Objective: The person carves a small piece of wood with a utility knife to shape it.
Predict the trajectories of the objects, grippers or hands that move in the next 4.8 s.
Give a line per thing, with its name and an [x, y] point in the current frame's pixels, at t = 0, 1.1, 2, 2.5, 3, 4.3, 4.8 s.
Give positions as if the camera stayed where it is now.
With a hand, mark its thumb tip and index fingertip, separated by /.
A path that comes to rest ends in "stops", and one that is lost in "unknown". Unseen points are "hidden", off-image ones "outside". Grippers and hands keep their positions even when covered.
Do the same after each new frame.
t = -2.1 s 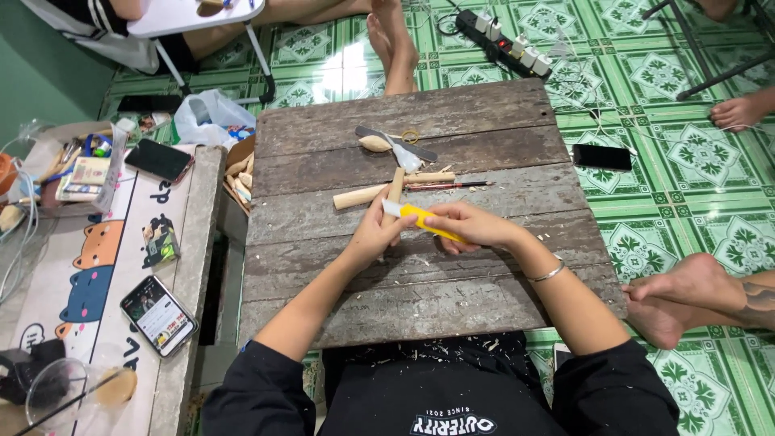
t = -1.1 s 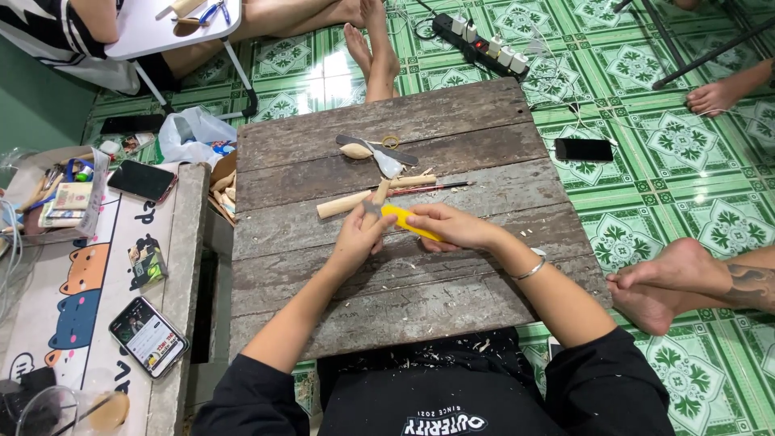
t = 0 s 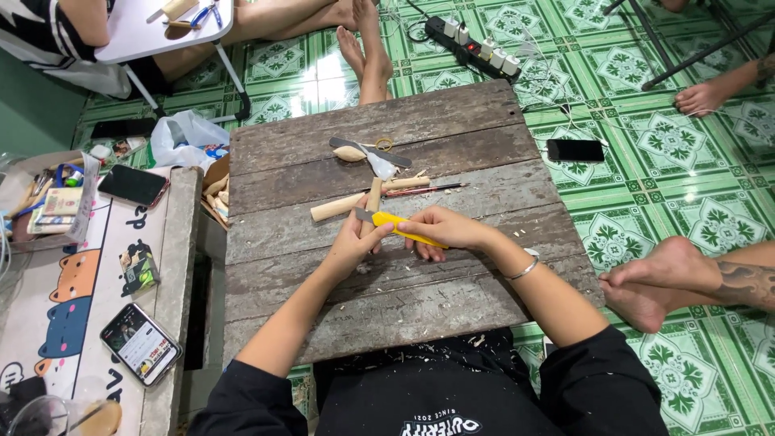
left hand: [392, 224]/[376, 190] [398, 229]/[382, 193] [394, 225]/[370, 182] [397, 227]/[373, 184] [394, 224]/[375, 192] [389, 214]/[378, 217] [399, 235]/[385, 219]

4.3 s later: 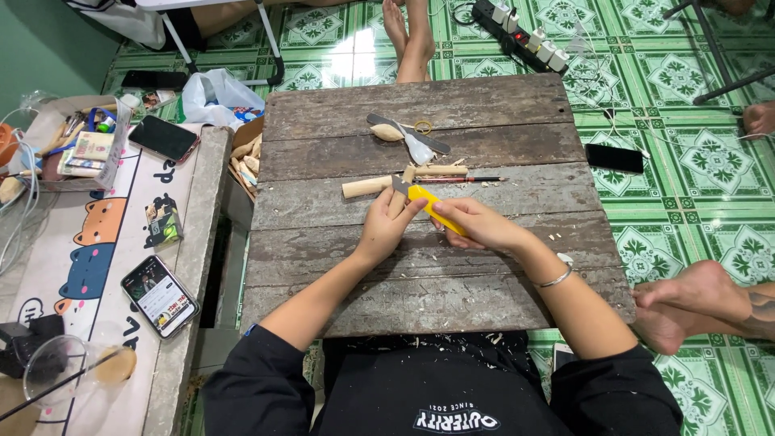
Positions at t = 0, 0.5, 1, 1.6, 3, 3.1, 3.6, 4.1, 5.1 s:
yellow utility knife: [431, 206] [437, 222] [440, 221] [435, 215] [434, 209] [433, 208] [440, 221] [434, 207] [434, 215]
left hand: [427, 199]/[414, 201] [435, 222]/[420, 204] [438, 223]/[419, 213] [433, 207]/[409, 211] [435, 208]/[415, 209] [433, 205]/[412, 206] [440, 221]/[415, 215] [438, 202]/[413, 211] [435, 216]/[423, 191]
right hand: [439, 203]/[439, 227] [446, 217]/[449, 240] [450, 215]/[454, 238] [444, 210]/[447, 235] [445, 206]/[445, 231] [443, 207]/[442, 231] [450, 216]/[451, 239] [444, 206]/[431, 225] [444, 211]/[445, 237]

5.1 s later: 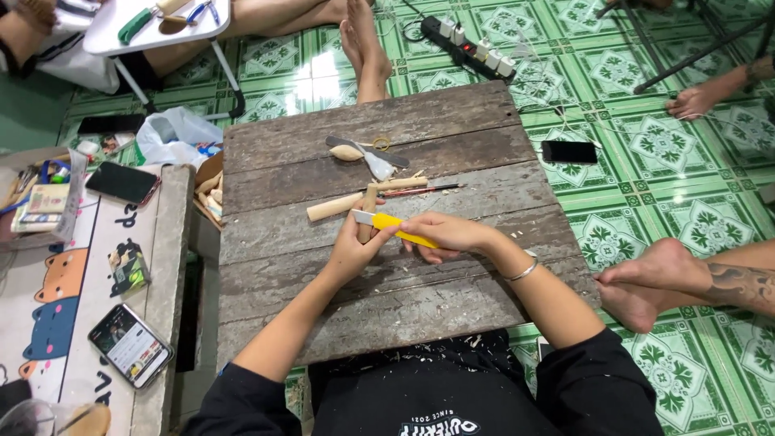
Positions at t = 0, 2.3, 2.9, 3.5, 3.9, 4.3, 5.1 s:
left hand: [396, 229]/[382, 205] [392, 234]/[386, 225] [381, 218]/[375, 210] [379, 216]/[375, 210] [382, 220]/[376, 212] [381, 222]/[376, 213] [384, 225]/[379, 200]
right hand: [405, 223]/[410, 248] outside/[427, 430] [396, 233]/[385, 211] [510, 432]/[508, 420] unknown

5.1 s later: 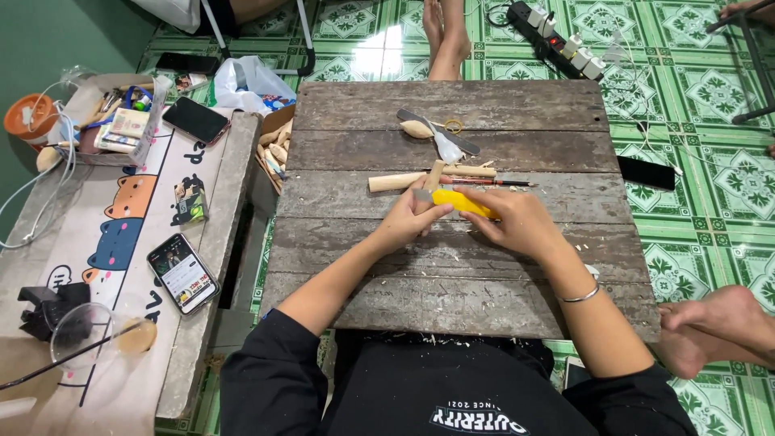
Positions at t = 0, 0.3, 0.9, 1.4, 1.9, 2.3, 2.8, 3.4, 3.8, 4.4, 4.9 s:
left hand: [451, 208]/[449, 181] [455, 212]/[450, 182] [452, 203]/[442, 189] [455, 201]/[442, 203] [462, 206]/[433, 223] [454, 203]/[424, 222] [458, 213]/[435, 222] [452, 196]/[430, 217] [461, 205]/[428, 222] [454, 195]/[422, 218] [459, 208]/[436, 216]
right hand: [468, 216]/[459, 192] [469, 218]/[461, 192] [463, 214]/[461, 187] [465, 213]/[464, 188] [472, 214]/[470, 190] [468, 213]/[455, 191] [471, 216]/[453, 203] [464, 208]/[449, 190] [468, 213]/[451, 201] [459, 208]/[445, 190] [468, 216]/[449, 209]

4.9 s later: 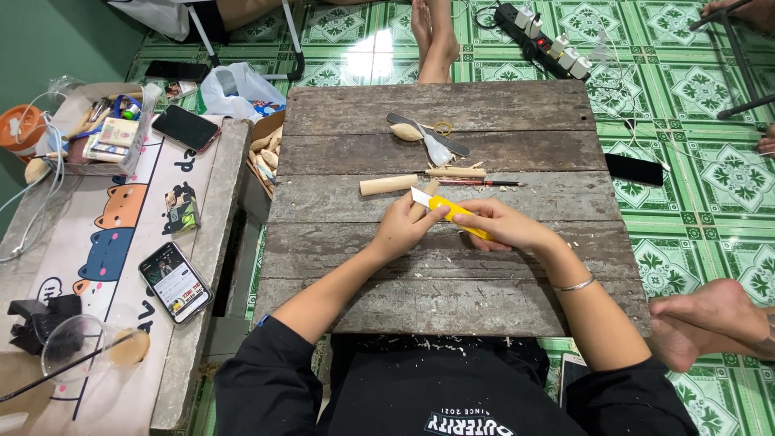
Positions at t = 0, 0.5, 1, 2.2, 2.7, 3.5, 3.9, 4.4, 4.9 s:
yellow utility knife: [453, 213] [445, 207] [440, 206] [466, 192] [445, 203] [459, 199] [452, 202] [502, 147] [457, 204]
tapered wooden stick: [423, 201] [417, 198] [411, 197] [421, 186] [423, 175] [438, 176] [435, 175] [441, 183] [433, 173]
left hand: [450, 209]/[428, 217] [448, 202]/[431, 209] [443, 194]/[423, 204] [424, 186]/[411, 184] [421, 188]/[421, 165] [425, 202]/[429, 172] [424, 199]/[431, 167] [427, 205]/[436, 171] [420, 200]/[427, 166]
right hand: [459, 216]/[441, 209] [456, 211]/[448, 221] [445, 209]/[441, 220] [476, 182]/[457, 195] [455, 206]/[449, 217] [469, 196]/[468, 212] [465, 201]/[455, 214] [511, 171]/[499, 174] [472, 204]/[467, 220]

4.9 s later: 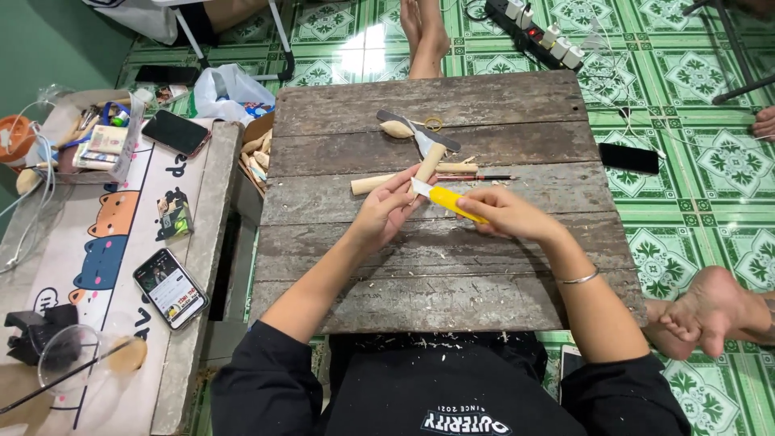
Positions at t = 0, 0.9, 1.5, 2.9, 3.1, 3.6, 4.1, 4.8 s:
yellow utility knife: [451, 201] [455, 195] [452, 190] [445, 197] [445, 193] [443, 188] [441, 188] [435, 211]
tapered wooden stick: [425, 171] [429, 168] [425, 160] [429, 164] [428, 163] [427, 162] [429, 161] [409, 188]
left hand: [412, 199]/[419, 164] [417, 196]/[422, 161] [416, 190]/[419, 156] [414, 193]/[422, 166] [412, 190]/[420, 164] [412, 187]/[422, 167] [412, 186]/[424, 173] [384, 171]/[414, 156]
right hand: [466, 201]/[461, 217] [469, 193]/[473, 215] [464, 190]/[466, 211] [450, 208]/[434, 184] [450, 204]/[434, 180] [447, 198]/[434, 176] [446, 198]/[434, 176] [442, 223]/[435, 197]

